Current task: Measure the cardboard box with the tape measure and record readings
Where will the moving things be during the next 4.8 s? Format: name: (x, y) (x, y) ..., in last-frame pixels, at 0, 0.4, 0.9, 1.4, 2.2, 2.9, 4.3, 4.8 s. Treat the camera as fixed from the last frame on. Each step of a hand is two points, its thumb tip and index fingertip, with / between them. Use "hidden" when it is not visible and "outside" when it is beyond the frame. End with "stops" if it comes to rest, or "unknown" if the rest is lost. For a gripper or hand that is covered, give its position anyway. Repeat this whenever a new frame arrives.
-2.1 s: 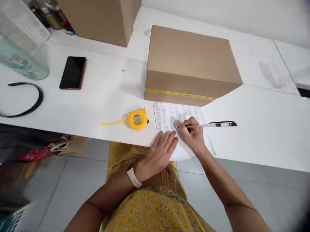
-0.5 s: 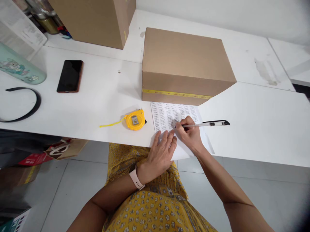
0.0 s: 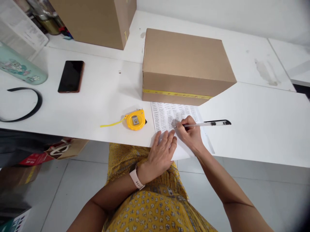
black and clear pen: (203, 124) (203, 124) (204, 123) (220, 129) (244, 140) stops
yellow tape measure: (136, 120) (136, 120) (136, 120) (136, 120) (164, 143) (132, 21) (126, 35) (126, 35)
left hand: (175, 154)/(175, 137) (174, 153)/(175, 137) (175, 155)/(175, 137) (169, 161)/(173, 142) (171, 153)/(167, 133) outside/(137, 13) (139, 8)/(137, 37) (137, 13)/(136, 37)
right hand: (177, 124)/(183, 128) (177, 123)/(183, 128) (178, 122)/(184, 127) (223, 121)/(216, 116) (212, 128)/(194, 124) (280, 38)/(272, 55) (223, 56)/(220, 55) (223, 56)/(221, 54)

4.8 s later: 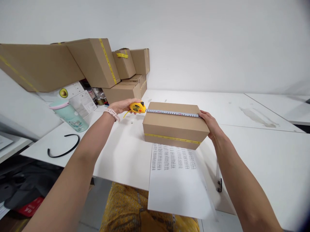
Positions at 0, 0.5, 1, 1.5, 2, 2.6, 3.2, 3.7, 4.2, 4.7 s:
yellow tape measure: (138, 108) (138, 108) (142, 129) (184, 153) (186, 157) (141, 139) (168, 167) (178, 177) (179, 179) (179, 183)
cardboard box with yellow tape: (174, 124) (174, 124) (174, 124) (174, 124) (174, 124) (173, 123) (177, 116) stops
left hand: (142, 101)/(143, 107) (144, 102)/(144, 108) (148, 128)/(152, 132) (189, 139)/(191, 147) (195, 142)/(195, 151) (144, 137)/(143, 133) (178, 174)/(174, 156) (188, 183)/(182, 168) (190, 186)/(182, 172) (190, 198)/(182, 175)
right hand: (197, 113)/(197, 112) (197, 113)/(198, 117) (209, 97)/(206, 104) (179, 101)/(179, 106) (176, 103)/(178, 107) (208, 119)/(200, 117) (203, 101)/(194, 101) (199, 103)/(188, 95) (199, 104)/(187, 98) (197, 103)/(191, 97)

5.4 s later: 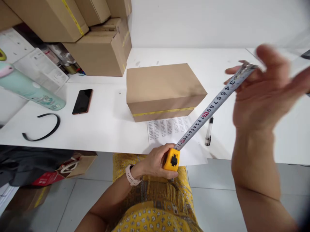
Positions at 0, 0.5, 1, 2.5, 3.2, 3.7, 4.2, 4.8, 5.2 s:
black and clear pen: (209, 131) (209, 131) (209, 129) (198, 135) stops
yellow tape measure: (171, 160) (170, 160) (146, 103) (145, 86) stops
left hand: (179, 178)/(176, 152) (180, 180)/(171, 138) (159, 119)/(150, 83) (175, 161)/(178, 145) stops
right hand: (307, 67)/(244, 55) (205, 127)/(203, 123) (202, 123)/(210, 118) (173, 129)/(178, 134) (173, 132)/(178, 137) stops

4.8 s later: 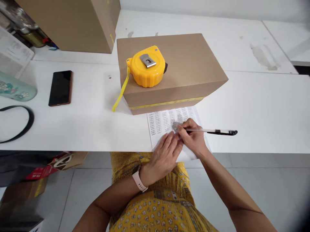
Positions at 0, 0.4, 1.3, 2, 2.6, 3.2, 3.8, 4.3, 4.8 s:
black and clear pen: (207, 131) (208, 130) (207, 131) (208, 130) (211, 124) (206, 125) (206, 125) (230, 130) (213, 125)
left hand: (177, 156)/(181, 140) (176, 156)/(181, 141) (178, 156)/(181, 140) (178, 156)/(182, 140) (177, 155)/(181, 140) (178, 157)/(182, 140) (178, 156)/(182, 140) (177, 158)/(182, 140) (166, 125)/(170, 116)
right hand: (178, 126)/(184, 131) (178, 126)/(185, 131) (178, 126)/(184, 130) (178, 126)/(185, 130) (179, 123)/(187, 128) (179, 125)/(184, 129) (179, 125)/(185, 129) (202, 114)/(202, 116) (225, 117)/(222, 105)

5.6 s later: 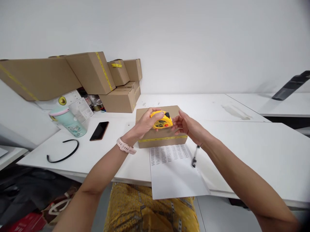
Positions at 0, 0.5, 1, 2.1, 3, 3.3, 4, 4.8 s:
yellow tape measure: (162, 120) (128, 116) (127, 116) (121, 118) (180, 156) (183, 158) (132, 147) (166, 155)
cardboard box with yellow tape: (161, 131) (161, 131) (161, 131) (161, 131) (161, 131) (161, 131) (158, 124) (159, 112)
left hand: (166, 111)/(163, 112) (132, 109)/(132, 112) (131, 110)/(132, 113) (125, 111)/(126, 114) (181, 143)/(178, 147) (185, 145)/(181, 149) (137, 145)/(133, 140) (175, 156)/(168, 149)
right hand: (176, 108)/(171, 123) (185, 106)/(186, 111) (180, 109)/(181, 114) (175, 113)/(183, 117) (159, 105)/(165, 107) (158, 105)/(166, 108) (182, 117)/(181, 115) (171, 96)/(170, 98)

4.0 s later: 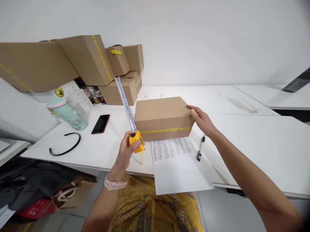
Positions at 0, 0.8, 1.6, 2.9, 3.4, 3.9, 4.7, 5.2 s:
black and clear pen: (201, 148) (201, 148) (201, 148) (201, 148) (201, 148) (201, 148) (205, 151) (229, 166)
yellow tape measure: (136, 141) (173, 150) (171, 156) (169, 177) (170, 185) (169, 191) (153, 105) (157, 109)
cardboard box with yellow tape: (163, 118) (163, 104) (163, 104) (164, 110) (167, 118) stops
left hand: (142, 140)/(136, 134) (183, 152)/(174, 144) (179, 157)/(172, 148) (177, 196)/(172, 168) (177, 202)/(174, 171) (177, 218)/(170, 169) (160, 115)/(155, 96) (181, 172)/(181, 163)
right hand: (189, 109)/(187, 107) (177, 87)/(175, 89) (177, 88)/(168, 87) (172, 99)/(175, 93) (227, 112)/(206, 104) (228, 157)/(219, 141) (201, 146)/(203, 139) (217, 160)/(222, 159)

